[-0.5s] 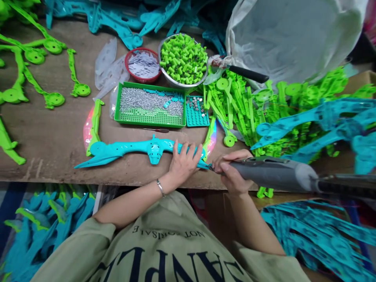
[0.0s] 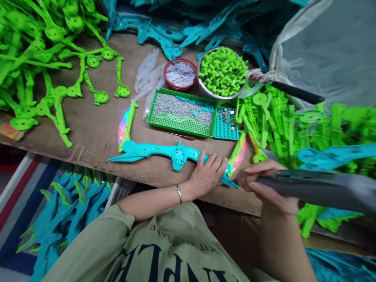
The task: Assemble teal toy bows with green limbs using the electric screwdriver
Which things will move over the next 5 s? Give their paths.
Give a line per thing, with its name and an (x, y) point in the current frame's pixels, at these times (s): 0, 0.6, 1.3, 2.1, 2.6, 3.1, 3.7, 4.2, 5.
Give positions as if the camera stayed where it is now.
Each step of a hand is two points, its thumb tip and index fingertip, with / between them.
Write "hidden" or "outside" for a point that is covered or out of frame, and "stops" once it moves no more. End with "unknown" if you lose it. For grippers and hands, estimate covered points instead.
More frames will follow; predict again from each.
grey electric screwdriver: (314, 188) (246, 107) (238, 97) (235, 101) (233, 104) (232, 100) (236, 160) (225, 149) (214, 99)
left hand: (223, 175)/(227, 160) (180, 171)/(171, 142) (180, 169)/(173, 142) (181, 171)/(173, 144) (181, 171)/(172, 143) (182, 170)/(173, 142) (180, 168)/(174, 143) (181, 168)/(174, 143) (155, 151)/(152, 142)
right hand: (254, 181)/(253, 166) (201, 101)/(205, 100) (192, 93)/(198, 90) unknown

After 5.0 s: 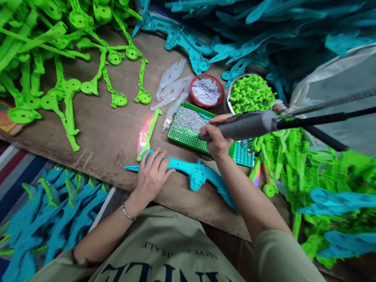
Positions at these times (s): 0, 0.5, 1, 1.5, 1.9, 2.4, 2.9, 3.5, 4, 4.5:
grey electric screwdriver: (244, 126) (254, 169) (235, 143) (224, 128) (215, 125) (204, 157) (239, 157) (268, 158) (259, 144) (259, 144)
left hand: (173, 168)/(171, 158) (178, 168)/(173, 156) (175, 167)/(173, 157) (180, 181)/(187, 173) (180, 186)/(189, 176) (181, 184)/(187, 174) (180, 182)/(188, 175) (187, 173)/(198, 162) (247, 217)/(233, 208) (247, 227)/(234, 220)
right hand: (208, 125)/(213, 122) (205, 158)/(209, 151) unknown

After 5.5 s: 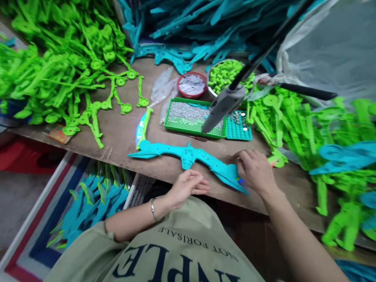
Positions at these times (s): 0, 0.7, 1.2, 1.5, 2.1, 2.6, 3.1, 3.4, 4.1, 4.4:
teal toy bow with green limbs: (188, 155) (183, 161) (189, 154) (191, 152) (187, 156) (189, 160) (190, 161) (194, 160) (194, 160) (198, 162)
left hand: (208, 176)/(202, 177) (141, 153)/(151, 155) (145, 155)/(155, 160) (148, 153)/(151, 153) (160, 159)/(162, 162) (167, 159)/(171, 148) (173, 164)/(175, 147) (194, 176)/(200, 152) (193, 180)/(200, 146) (197, 176)/(208, 149)
right hand: (238, 159)/(233, 160) (159, 153)/(152, 140) (127, 150)/(134, 150) (146, 156)/(142, 150) (206, 89)/(204, 94) (189, 83)/(189, 88) (210, 73)/(208, 74) (221, 145)/(224, 148) (213, 161)/(214, 168) (224, 170)/(233, 156)

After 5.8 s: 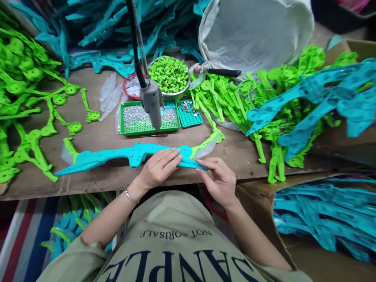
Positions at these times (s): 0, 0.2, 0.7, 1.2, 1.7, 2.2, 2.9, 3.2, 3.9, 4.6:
teal toy bow with green limbs: (137, 154) (138, 152) (141, 147) (141, 149) (145, 156) (138, 159) (160, 162) (161, 161) (135, 177) (135, 181)
left hand: (176, 165)/(184, 159) (176, 163)/(183, 156) (162, 162)/(168, 154) (100, 155)/(105, 151) (111, 172)/(109, 144) (111, 160)/(110, 156) (159, 166)/(157, 158) (160, 163)/(157, 160) (136, 187)/(130, 160) (121, 184)/(127, 164)
right hand: (198, 169)/(197, 163) (189, 162)/(184, 157) (189, 155)/(181, 151) (189, 153)/(180, 150) (193, 165)/(188, 162) (187, 172)/(187, 165) (168, 165)/(164, 157) (167, 165)/(162, 158) (195, 138)/(190, 135) (217, 76)/(228, 81)

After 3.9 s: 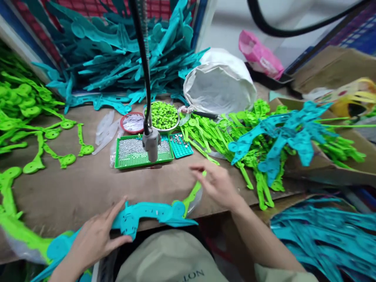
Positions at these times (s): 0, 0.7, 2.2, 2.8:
teal toy bow with green limbs: (129, 219) (131, 225) (150, 265) (151, 263)
cloth-wrapped hammer with black handle: (200, 114) (200, 115) (233, 243) (233, 225)
left hand: (129, 233)/(126, 198) (112, 230)/(124, 204) (130, 275)/(147, 240) (130, 277)/(146, 239)
right hand: (192, 173)/(187, 170) (202, 118)/(210, 122) (245, 260)/(244, 256) (242, 238)/(250, 248)

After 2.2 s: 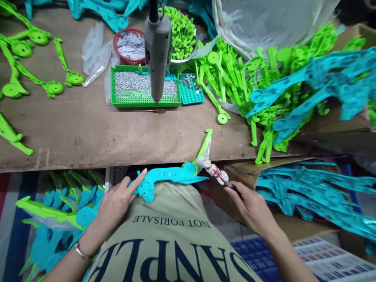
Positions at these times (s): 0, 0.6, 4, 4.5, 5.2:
teal toy bow with green limbs: (147, 186) (147, 185) (155, 167) (144, 141) (128, 130)
cloth-wrapped hammer with black handle: (222, 178) (225, 166) hidden hidden (225, 39)
left hand: (130, 191)/(145, 171) (131, 192)/(144, 171) (142, 153)/(141, 154) (129, 132)/(129, 135) (116, 119)/(120, 124)
right hand: (229, 189)/(227, 187) (230, 176)/(234, 183) unknown

